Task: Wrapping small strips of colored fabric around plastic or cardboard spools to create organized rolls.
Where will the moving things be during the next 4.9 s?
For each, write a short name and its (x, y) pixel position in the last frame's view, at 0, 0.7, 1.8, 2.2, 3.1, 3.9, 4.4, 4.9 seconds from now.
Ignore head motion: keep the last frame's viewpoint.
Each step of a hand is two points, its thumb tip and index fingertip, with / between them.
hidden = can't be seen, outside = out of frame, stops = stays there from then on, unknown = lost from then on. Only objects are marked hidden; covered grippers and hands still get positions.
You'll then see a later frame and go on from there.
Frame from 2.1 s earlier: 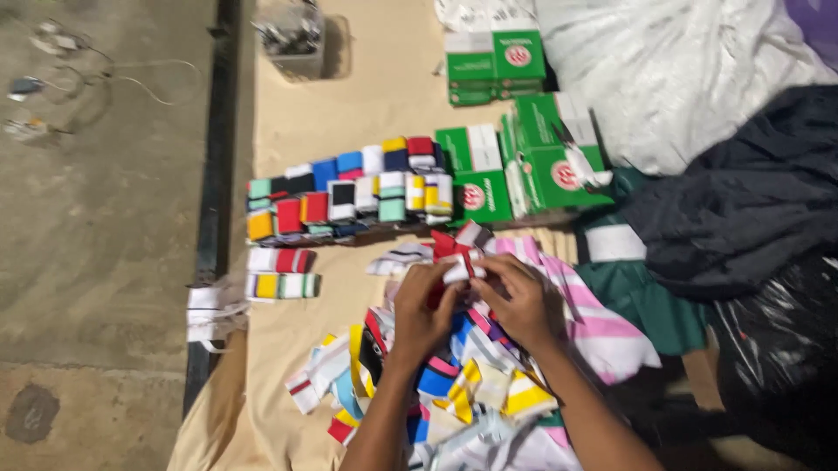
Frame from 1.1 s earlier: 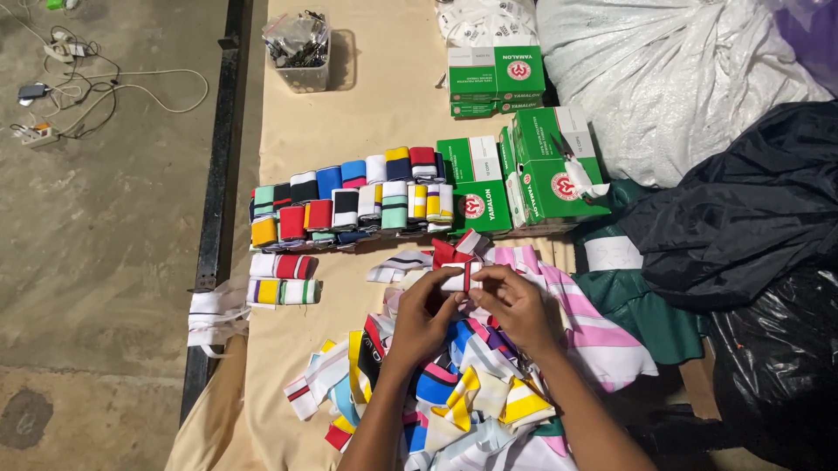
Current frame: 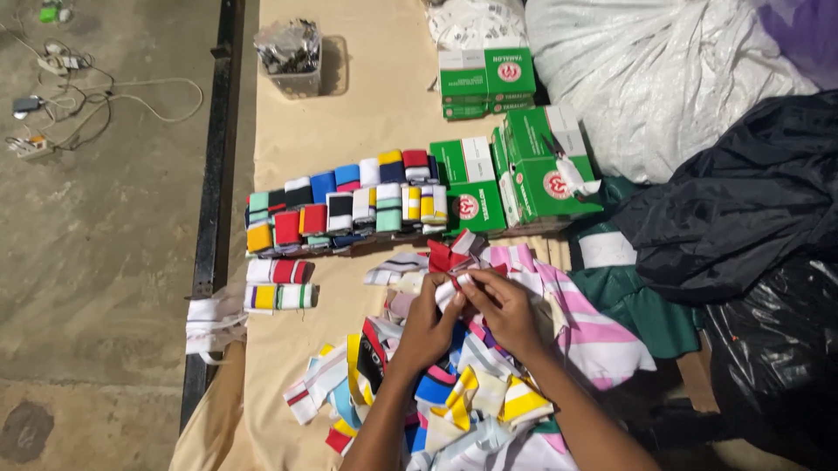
white fabric roll with red stripe: (452, 289) (454, 287) (455, 291) (456, 288) (457, 278) (459, 272) (453, 279) (454, 287)
left hand: (463, 295)/(456, 285) (462, 288)/(464, 281) (466, 290)/(469, 284) (464, 288)/(469, 283) (460, 284)/(465, 278) (455, 294)/(460, 271) (454, 294)/(459, 281) (453, 288)/(447, 266)
right hand: (468, 287)/(465, 273) (469, 285)/(459, 265) (470, 284)/(460, 270) (473, 281)/(464, 272) (472, 279)/(468, 268) (479, 284)/(470, 266) (471, 281)/(478, 259) (469, 291)/(470, 270)

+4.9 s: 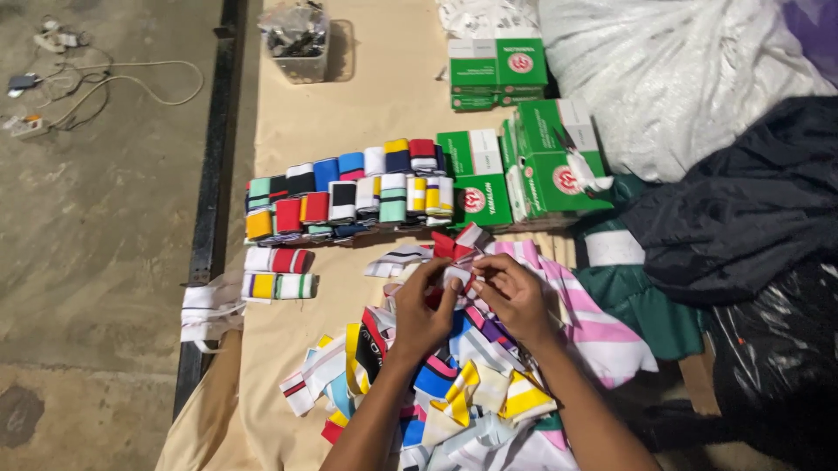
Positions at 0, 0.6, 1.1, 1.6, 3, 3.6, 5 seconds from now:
white fabric roll with red stripe: (458, 279) (462, 281) (402, 294) (255, 328) (258, 309) stops
white fabric strip with black stripe: hidden hidden hidden hidden hidden (408, 276) (441, 265)
left hand: (457, 279)/(451, 257) (465, 280)/(457, 263) (388, 291)/(381, 277) (237, 321)/(226, 313) (234, 309)/(225, 303) (398, 293)/(378, 264) (435, 267)/(440, 253)
right hand: (472, 283)/(474, 262) (473, 278)/(469, 269) (478, 274)/(469, 265) (476, 276)/(468, 268) (473, 275)/(462, 270) (429, 282)/(418, 275) (494, 291)/(483, 268)

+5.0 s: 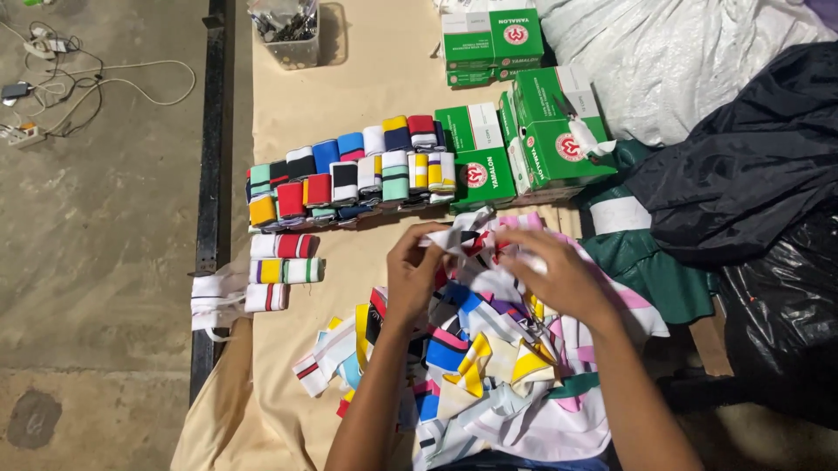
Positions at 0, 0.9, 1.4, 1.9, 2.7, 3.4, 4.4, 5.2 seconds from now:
white fabric strip with black stripe: (448, 241) (462, 258) (462, 249) (458, 246) (459, 252) (463, 250) (455, 241) (463, 256)
left hand: (441, 243)/(447, 229) (453, 263)/(456, 244) (465, 261)/(456, 240) (448, 247)/(450, 239) (447, 252)/(450, 242) (450, 250)/(457, 247) (459, 254)/(455, 245) (464, 260)/(456, 241)
right hand: (502, 262)/(490, 241) (484, 254)/(471, 256) (475, 247)/(467, 235) (471, 250)/(465, 234) (485, 250)/(473, 250) (474, 246)/(472, 229) (469, 249)/(462, 242) (472, 248)/(466, 231)

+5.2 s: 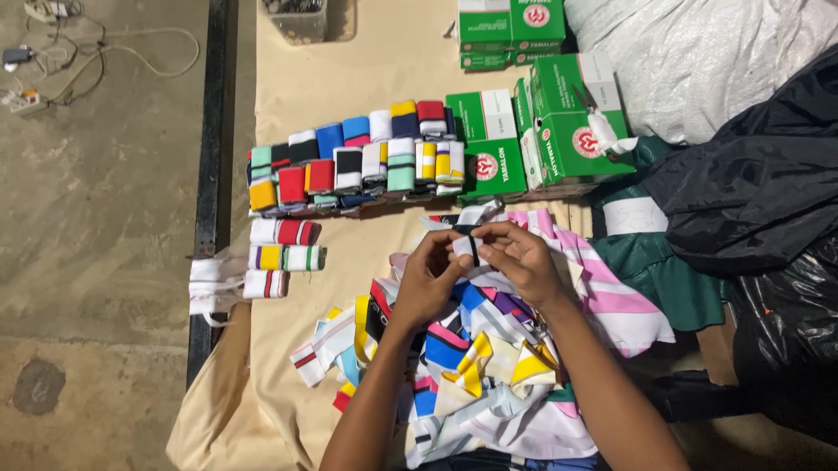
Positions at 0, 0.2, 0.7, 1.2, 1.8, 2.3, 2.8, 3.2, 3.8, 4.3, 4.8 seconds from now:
white fabric strip with black stripe: (469, 250) (467, 243) (475, 231) (471, 252) (466, 244) (472, 249) (473, 258) (462, 256) (465, 231) (470, 250) (465, 234)
left hand: (470, 255)/(462, 233) (471, 252)/(453, 233) (457, 252)/(454, 236) (461, 254)/(460, 240) (455, 253)/(458, 239) (473, 279)/(465, 218) (464, 279)/(454, 224) (454, 267)/(454, 227) (458, 246)/(453, 236) (447, 244)/(455, 227) (460, 246)/(460, 235)
right hand: (479, 242)/(474, 224) (479, 242)/(476, 221) (483, 238)/(488, 213) (498, 240)/(486, 212) (476, 248)/(471, 236) (482, 250)/(472, 242) (479, 257)/(468, 251) (471, 260)/(468, 249) (474, 244)/(472, 231) (493, 248)/(479, 239) (476, 243)/(469, 236)

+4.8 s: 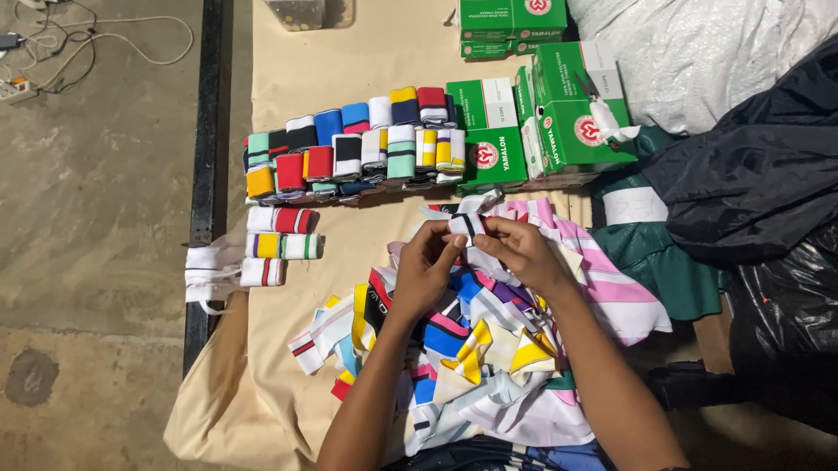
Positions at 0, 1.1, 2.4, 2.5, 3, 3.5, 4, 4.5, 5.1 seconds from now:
left hand: (461, 239)/(461, 228) (466, 243)/(460, 235) (455, 235)/(442, 213) (458, 238)/(446, 211) (454, 239)/(457, 221) (458, 235)/(457, 226) (457, 233)/(461, 224) (455, 233)/(460, 231) (459, 236)/(458, 222)
right hand: (477, 236)/(470, 229) (484, 239)/(477, 216) (477, 241)/(471, 228) (481, 236)/(474, 224) (486, 230)/(475, 221) (484, 230)/(478, 205) (477, 232)/(468, 228) (477, 234)/(470, 228) (486, 238)/(477, 227)

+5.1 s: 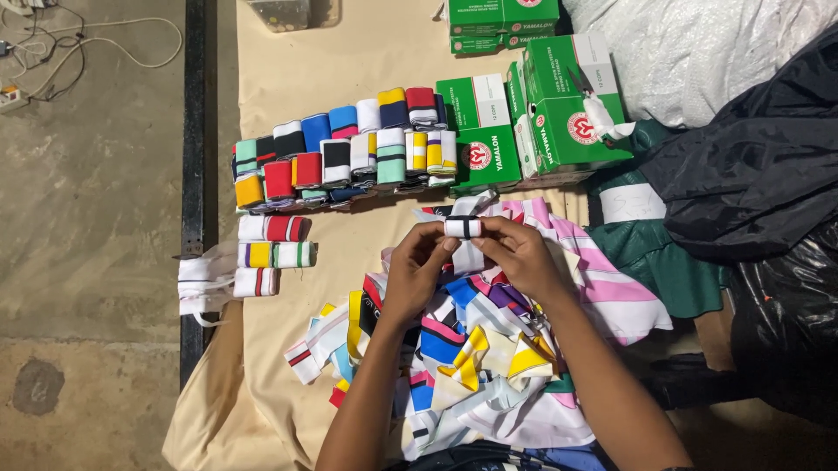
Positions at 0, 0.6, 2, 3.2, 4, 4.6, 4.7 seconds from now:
white fabric strip with black stripe: (462, 228) (456, 231) (458, 233) (456, 238) (468, 252) (455, 239) (454, 240)
left hand: (451, 239)/(450, 225) (454, 242)/(449, 228) (459, 248)/(455, 231) (454, 243)/(456, 236) stops
right hand: (479, 240)/(469, 229) (471, 241)/(466, 214) (472, 242)/(468, 224) (466, 250)/(461, 233) (494, 236)/(476, 230) (468, 245)/(468, 213) (467, 246)/(468, 212)

